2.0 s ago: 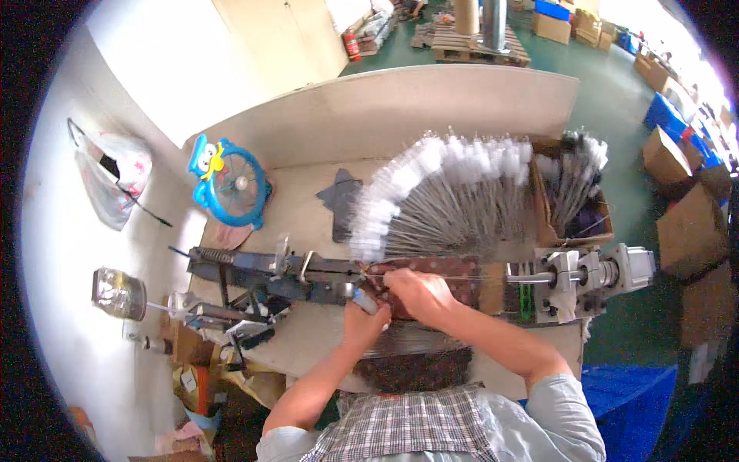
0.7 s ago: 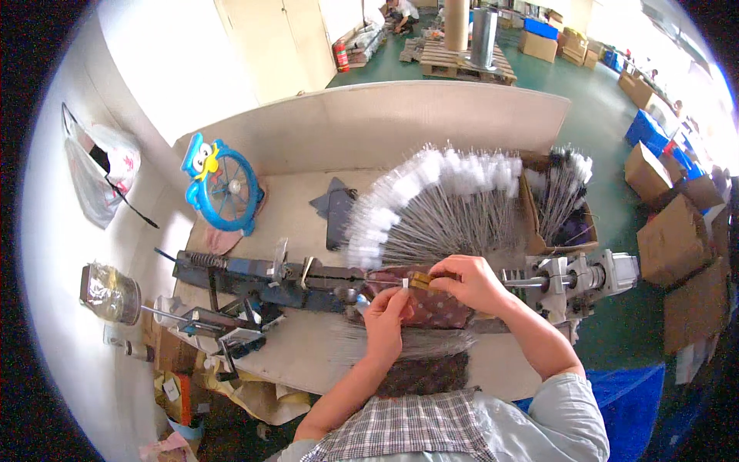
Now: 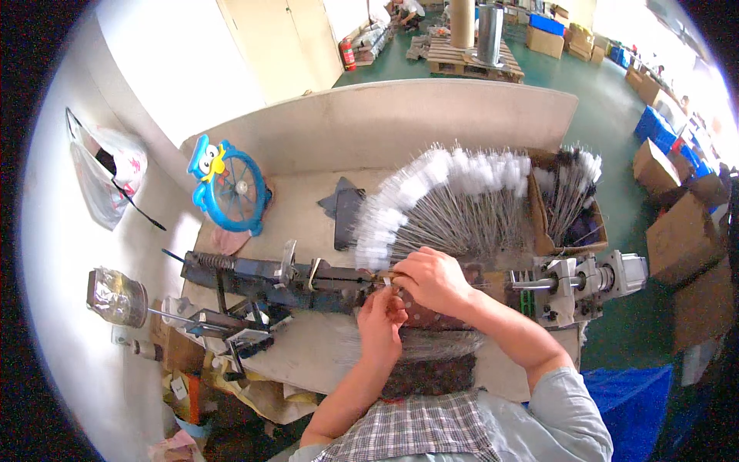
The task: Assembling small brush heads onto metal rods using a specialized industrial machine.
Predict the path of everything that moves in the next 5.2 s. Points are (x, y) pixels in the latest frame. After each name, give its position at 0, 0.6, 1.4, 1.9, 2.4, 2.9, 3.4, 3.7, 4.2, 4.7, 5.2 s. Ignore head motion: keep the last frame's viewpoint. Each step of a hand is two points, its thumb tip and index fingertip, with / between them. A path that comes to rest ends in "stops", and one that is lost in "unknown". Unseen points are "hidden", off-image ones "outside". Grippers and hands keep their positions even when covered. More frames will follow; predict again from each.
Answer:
small yellow bristle clip: (394, 275) (385, 291) (390, 286) (394, 282) (392, 283) (390, 284) (392, 288) (394, 288) (399, 291) stops
thin wire brush stem: (483, 283) (483, 283) (483, 283) (483, 283) (483, 283) (483, 283) (425, 287) (433, 284) (450, 283) stops
tuft of white bristles: (387, 281) (379, 283) (380, 284) (384, 286) (382, 288) (382, 286) (383, 288) (398, 283) (407, 283) stops
left hand: (384, 288)/(390, 292) (363, 288)/(383, 286) (387, 292)/(389, 288) (387, 290)/(389, 286) (385, 289)/(386, 287) (391, 288)/(389, 285) (358, 291)/(381, 283) (361, 293)/(386, 281) (256, 350)/(266, 350) (232, 359)/(242, 357) (402, 306)/(405, 314)
right hand: (402, 279)/(404, 269) (391, 296)/(389, 274) (399, 299)/(391, 281) (403, 293)/(400, 275) (399, 295)/(394, 276) (406, 294)/(402, 281) (421, 294)/(421, 282) (425, 296)/(425, 287) (459, 342)/(458, 335) (474, 334)/(475, 330) (487, 335)/(480, 328)

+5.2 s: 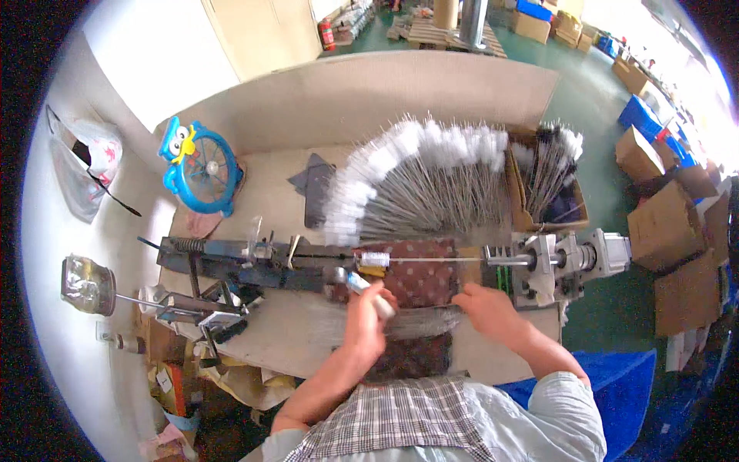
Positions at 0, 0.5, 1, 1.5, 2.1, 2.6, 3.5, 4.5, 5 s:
small yellow bristle clip: (372, 270) (372, 270) (372, 270) (372, 270) (372, 270) hidden hidden (389, 255) (413, 267)
white-wrapped clamp lever: (369, 293) (332, 292) (332, 292) (332, 292) (332, 292) (283, 284) (341, 289) stops
thin wire brush stem: (420, 260) (420, 260) (415, 259) (419, 222) hidden hidden hidden hidden hidden
thin wire brush stem: hidden (470, 273) (477, 249) (472, 239) (393, 255) (428, 258) (459, 260) stops
tuft of white bristles: (374, 260) (374, 260) (384, 258) (380, 208) hidden hidden hidden hidden hidden
tuft of white bristles: hidden hidden hidden hidden hidden hidden hidden (353, 298) (395, 255)
left hand: (376, 283)/(380, 291) (364, 311)/(383, 325) (471, 260)/(474, 245) (453, 251)/(448, 249) (411, 296)/(411, 288) (283, 283)/(312, 291) (360, 294)/(345, 290) (346, 299)/(352, 300) (392, 264)/(397, 264)
right hand: (466, 312)/(459, 305) (526, 273)/(515, 260) (498, 256)/(489, 240) (494, 245)/(490, 236) (408, 260)/(407, 255) (355, 257)/(353, 254) (378, 278)/(374, 272) (407, 259)/(405, 249) (425, 272)/(421, 258)

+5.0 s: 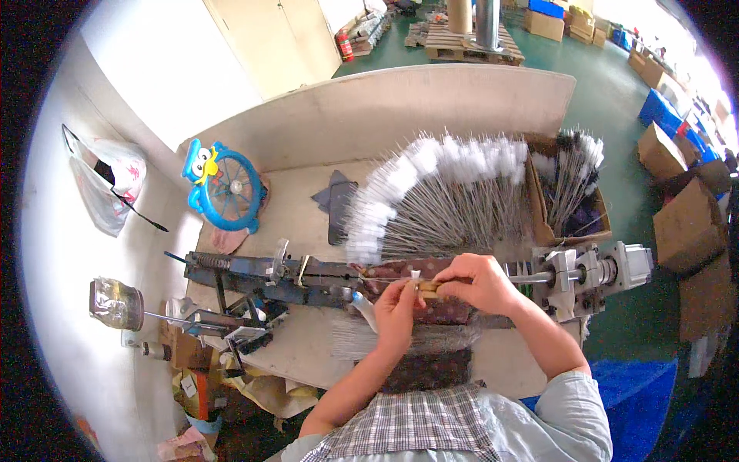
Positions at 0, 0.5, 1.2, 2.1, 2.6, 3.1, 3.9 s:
small yellow bristle clip: (430, 289) (383, 275) (393, 281) hidden hidden hidden (388, 286)
tuft of white bristles: (415, 275) (381, 276) (381, 277) (383, 280) (379, 278) (381, 279) (385, 282)
left hand: (412, 284)/(416, 283) (378, 285)/(386, 290) (369, 283)/(381, 280) (374, 286)/(380, 285) (381, 286)/(383, 282) (377, 285)/(381, 282) (357, 289)/(376, 281)
right hand: (442, 293)/(439, 279) (393, 277)/(396, 270) (390, 289)/(389, 269) (394, 293)/(386, 275) (396, 289)/(390, 275) (393, 291)/(387, 278) (410, 294)/(411, 284)

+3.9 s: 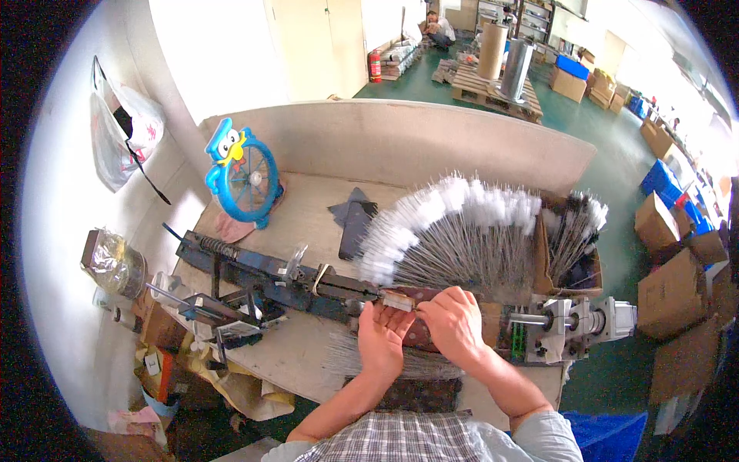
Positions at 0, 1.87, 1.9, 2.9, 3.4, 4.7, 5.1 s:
small yellow bristle clip: (398, 306) (400, 311) (400, 311) (400, 311) hidden (406, 325) (409, 332)
white-wrapped clamp lever: (334, 312) (334, 312) (334, 312) (334, 312) (328, 314) (381, 323) (381, 323)
thin wire brush stem: (433, 308) (456, 319) (456, 319) hidden hidden hidden hidden
thin wire brush stem: hidden hidden hidden (455, 307) (456, 307) (441, 301) (441, 301)
tuft of white bristles: (397, 301) (417, 314) (417, 314) hidden hidden hidden hidden
left hand: (370, 303)/(389, 299) (328, 318)/(356, 335) (326, 329)/(358, 348) (429, 334)/(429, 321) (318, 315)/(339, 323) (261, 325)/(272, 329) (269, 326)/(272, 329)
right hand: (421, 316)/(425, 307) (505, 357)/(499, 346) (517, 349)/(510, 337) (458, 317)/(462, 312) (382, 301)/(386, 299) (406, 332)/(406, 316) (421, 339)/(416, 325)

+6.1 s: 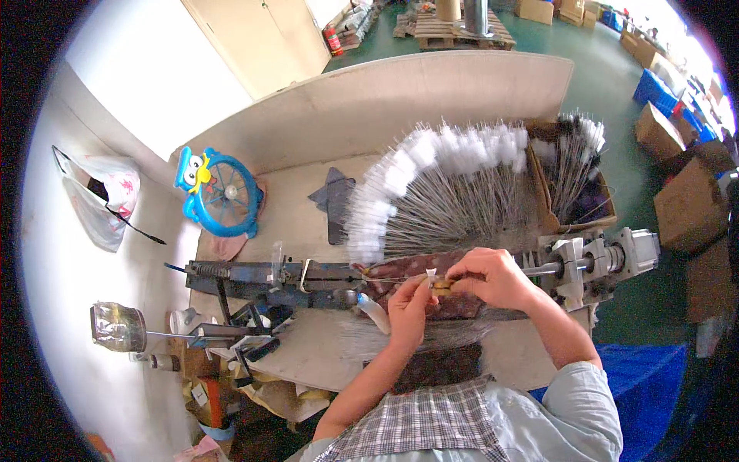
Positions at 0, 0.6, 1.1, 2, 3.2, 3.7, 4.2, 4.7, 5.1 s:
small yellow bristle clip: (442, 286) (396, 277) (383, 289) hidden hidden hidden hidden hidden (394, 281)
tuft of white bristles: (431, 274) (380, 279) (378, 281) (377, 284) (374, 282) (375, 282) (374, 281) (375, 283) (382, 282)
left hand: (426, 283)/(431, 280) (386, 287)/(393, 289) (358, 288)/(380, 279) (383, 286)/(384, 278) (373, 284)/(383, 282) (378, 284)/(383, 279) (375, 287)/(383, 283) (390, 282)/(387, 290) (380, 285)/(386, 277)
right hand: (457, 287)/(452, 273) (400, 276)/(402, 266) (386, 295)/(387, 274) (399, 293)/(390, 279) (393, 289)/(387, 271) (398, 292)/(392, 277) (396, 292)/(389, 276) (405, 289)/(399, 276) (427, 287)/(424, 270)

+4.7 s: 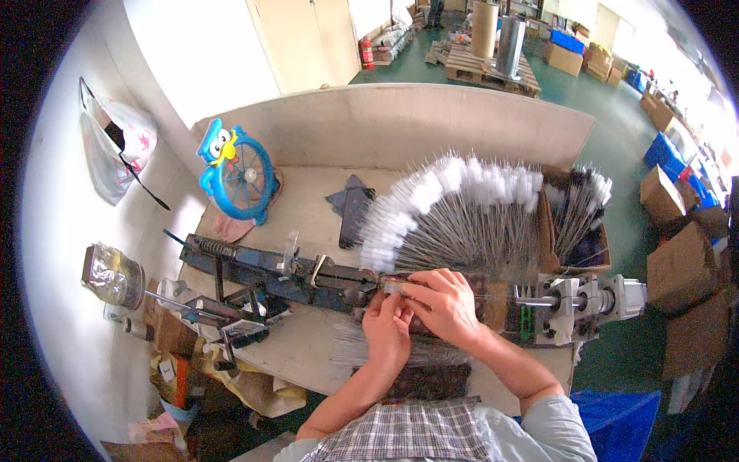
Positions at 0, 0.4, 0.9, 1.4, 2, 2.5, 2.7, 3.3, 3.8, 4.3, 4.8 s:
white-wrapped clamp lever: hidden hidden hidden (394, 320) (394, 320) (341, 309) (330, 309) (330, 309) (330, 309) (345, 312) (393, 321)
thin wire brush stem: (487, 298) (436, 294) (454, 293) (462, 299) (462, 299) (462, 299) (462, 299) (445, 233) hidden hidden hidden
thin wire brush stem: hidden hidden hidden hidden hidden hidden (475, 343) (503, 274) (398, 302) (456, 295) (463, 295)
tuft of white bristles: (393, 288) (397, 289) (411, 288) (411, 288) (411, 288) (411, 288) (411, 288) (400, 205) hidden hidden hidden
left hand: (396, 293)/(392, 300) (385, 294)/(392, 288) (357, 302)/(388, 295) (228, 350)/(238, 348) (279, 345)/(287, 341) (321, 290)/(341, 299) (351, 331)/(377, 346) (490, 284)/(493, 274) (396, 332)/(397, 321) (339, 303)/(362, 311) (384, 311)/(384, 311)
right hand: (411, 302)/(407, 288) (432, 302)/(432, 286) (450, 307)/(445, 294) (452, 347)/(452, 342) (470, 342)/(468, 334) (482, 357)/(476, 347) (515, 348)/(510, 336) (521, 285)/(515, 274) (411, 309)/(418, 301) (387, 291)/(387, 289) (422, 318)/(416, 311)

